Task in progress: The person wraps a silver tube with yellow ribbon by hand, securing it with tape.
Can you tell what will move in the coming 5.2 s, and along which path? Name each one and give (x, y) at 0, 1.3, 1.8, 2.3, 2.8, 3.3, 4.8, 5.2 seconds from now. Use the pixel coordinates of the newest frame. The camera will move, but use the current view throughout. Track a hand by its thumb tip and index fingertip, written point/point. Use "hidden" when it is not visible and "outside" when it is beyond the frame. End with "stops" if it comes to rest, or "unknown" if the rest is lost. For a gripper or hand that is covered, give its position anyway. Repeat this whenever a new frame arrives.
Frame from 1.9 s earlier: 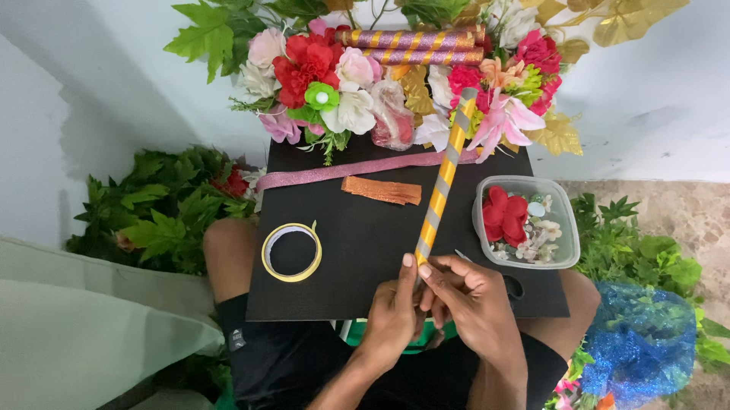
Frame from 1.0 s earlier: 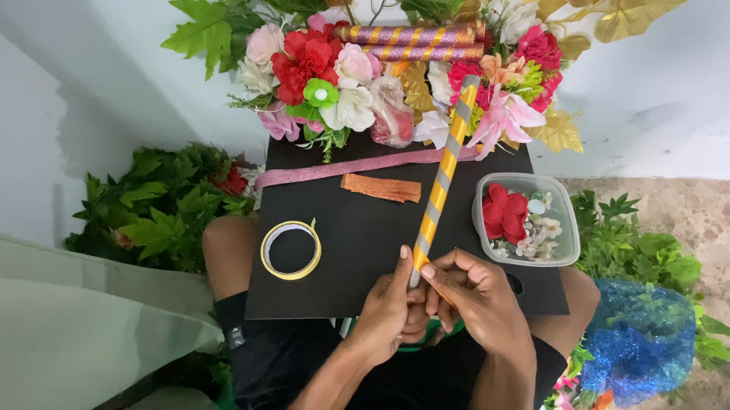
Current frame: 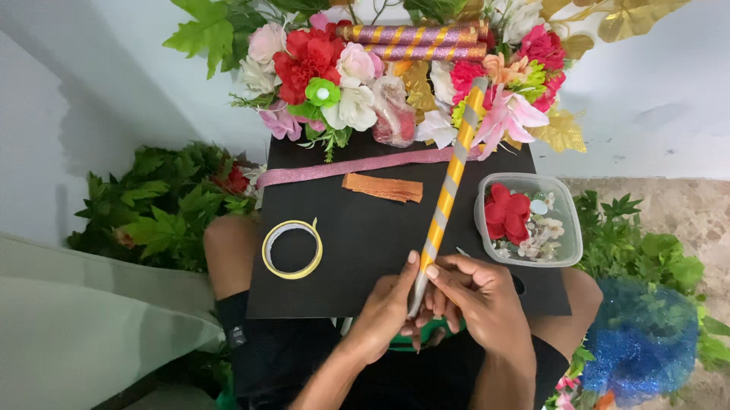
silver tube with yellow ribbon spiral: (447, 197) (440, 187) (426, 177) (434, 181) (450, 185) (457, 195) (444, 190) (423, 200)
left hand: (416, 255)/(430, 311) (405, 260)/(415, 312) (391, 250)/(413, 307) (396, 248)/(413, 308) (404, 250)/(402, 307) (412, 255)/(432, 313) (402, 258)/(421, 317) (434, 298)/(431, 254)
right hand: (429, 271)/(416, 271) (421, 273)/(414, 279) (418, 271)/(419, 287) (421, 271)/(421, 288) (422, 278)/(410, 275) (431, 271)/(418, 273) (424, 279)/(420, 287) (432, 289)/(441, 300)

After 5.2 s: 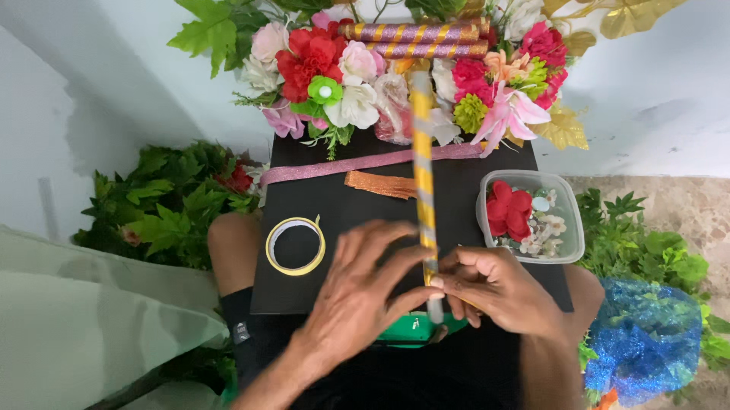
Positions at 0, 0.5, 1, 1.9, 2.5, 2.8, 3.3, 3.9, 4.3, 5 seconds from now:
silver tube with yellow ribbon spiral: (425, 196) (384, 238) (357, 266) (360, 276) (365, 284) (364, 280) stops
left hand: (435, 293)/(433, 249) (431, 288)/(418, 289) (424, 272)/(404, 291) (422, 280)/(403, 289) (426, 291)/(410, 293) (424, 284)/(398, 294) (418, 287)/(399, 290) (416, 268)/(399, 297) (409, 267)/(401, 288) (415, 270)/(402, 293)
right hand: (434, 284)/(442, 296) (441, 305)/(449, 313) (464, 229)/(452, 221) (434, 271)/(426, 266) (436, 280)/(430, 269) (434, 277)/(428, 269) (433, 277)/(423, 265) (428, 272)/(423, 270) (428, 272)/(424, 274) (433, 276)/(426, 268)

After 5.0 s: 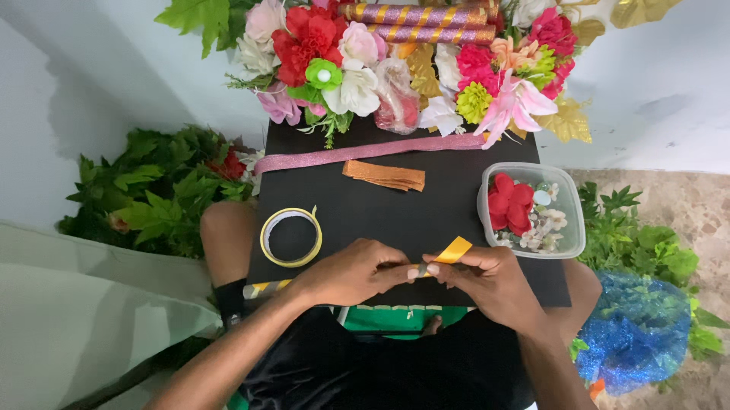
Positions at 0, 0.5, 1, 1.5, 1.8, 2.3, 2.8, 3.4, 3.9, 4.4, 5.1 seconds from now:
silver tube with yellow ribbon spiral: (358, 278) (354, 276) (355, 274) (353, 275) (350, 273) (350, 271) (345, 269) (346, 275) (340, 275) stops
left hand: (416, 266)/(401, 288) (411, 267)/(403, 279) (413, 265)/(404, 276) (417, 266)/(409, 279) (413, 264)/(407, 281) (415, 268)/(403, 279) (414, 266)/(406, 263) (407, 251)/(392, 284) (403, 255)/(390, 283) (405, 255)/(403, 282) (400, 256)/(396, 274)
right hand: (434, 272)/(427, 263) (431, 266)/(422, 260) (435, 262)/(426, 258) (431, 264)/(422, 257) (433, 257)/(422, 259) (429, 255)/(424, 267) (428, 252)/(426, 268) (425, 253)/(422, 268) (422, 252)/(424, 273) (423, 254)/(434, 279) (425, 250)/(415, 262)

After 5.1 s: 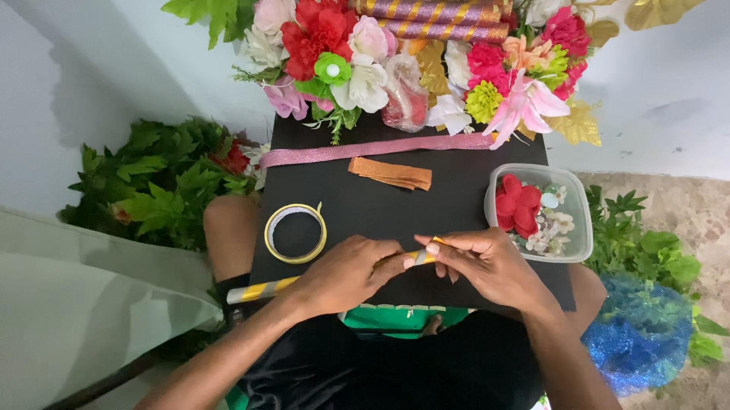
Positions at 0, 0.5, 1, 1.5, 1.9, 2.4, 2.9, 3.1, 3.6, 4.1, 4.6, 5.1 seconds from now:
silver tube with yellow ribbon spiral: (343, 273) (342, 276) (334, 269) (334, 269) (327, 269) (327, 270) (329, 281) (327, 280) (319, 276) (309, 279) (309, 276) (309, 272)
small piece of tape: hidden hidden hidden hidden hidden hidden hidden hidden hidden (441, 309) (443, 302) (404, 257)
left hand: (406, 256)/(401, 274) (421, 271)/(406, 276) (416, 263)/(399, 281) (415, 264)/(404, 275) (415, 266)/(405, 263) (416, 270)/(405, 263) (413, 273)/(408, 289) (416, 275)/(400, 295) (406, 261)/(391, 289) (396, 261)/(385, 274) (394, 259)/(378, 280) (392, 257)/(377, 279)
right hand: (432, 251)/(421, 263) (430, 260)/(413, 252) (442, 251)/(423, 240) (435, 256)/(428, 252) (434, 254)/(426, 247) (430, 265)/(420, 256) (427, 282)/(413, 265) (423, 285)/(410, 264) (434, 281)/(431, 265) (443, 308)/(433, 320) (448, 303)/(445, 309) (405, 258)/(407, 259)

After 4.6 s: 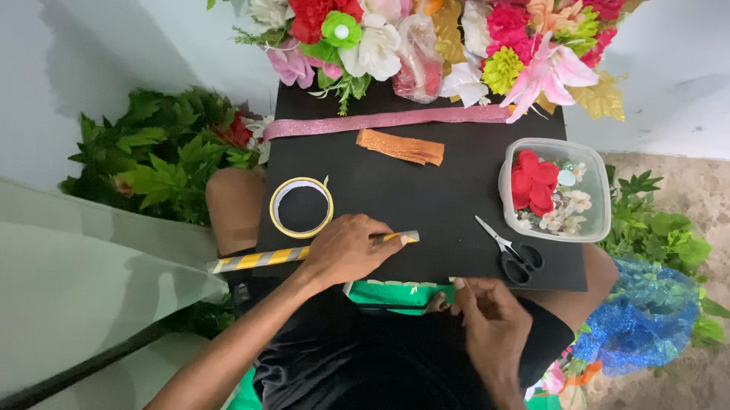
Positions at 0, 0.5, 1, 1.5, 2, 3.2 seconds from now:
small piece of tape: (453, 280) (414, 234) (413, 233) (414, 229) (412, 231) (429, 250)
left hand: (403, 235)/(386, 257) (403, 234)/(386, 256) (404, 231)/(379, 259) (406, 232)/(380, 260) (401, 243)/(392, 254) (413, 258)/(406, 246)
right hand: (458, 281)/(455, 287) (415, 234)/(417, 236) (415, 234)/(417, 236) (413, 239)/(416, 233) (413, 241)/(409, 224) (431, 240)/(418, 247)

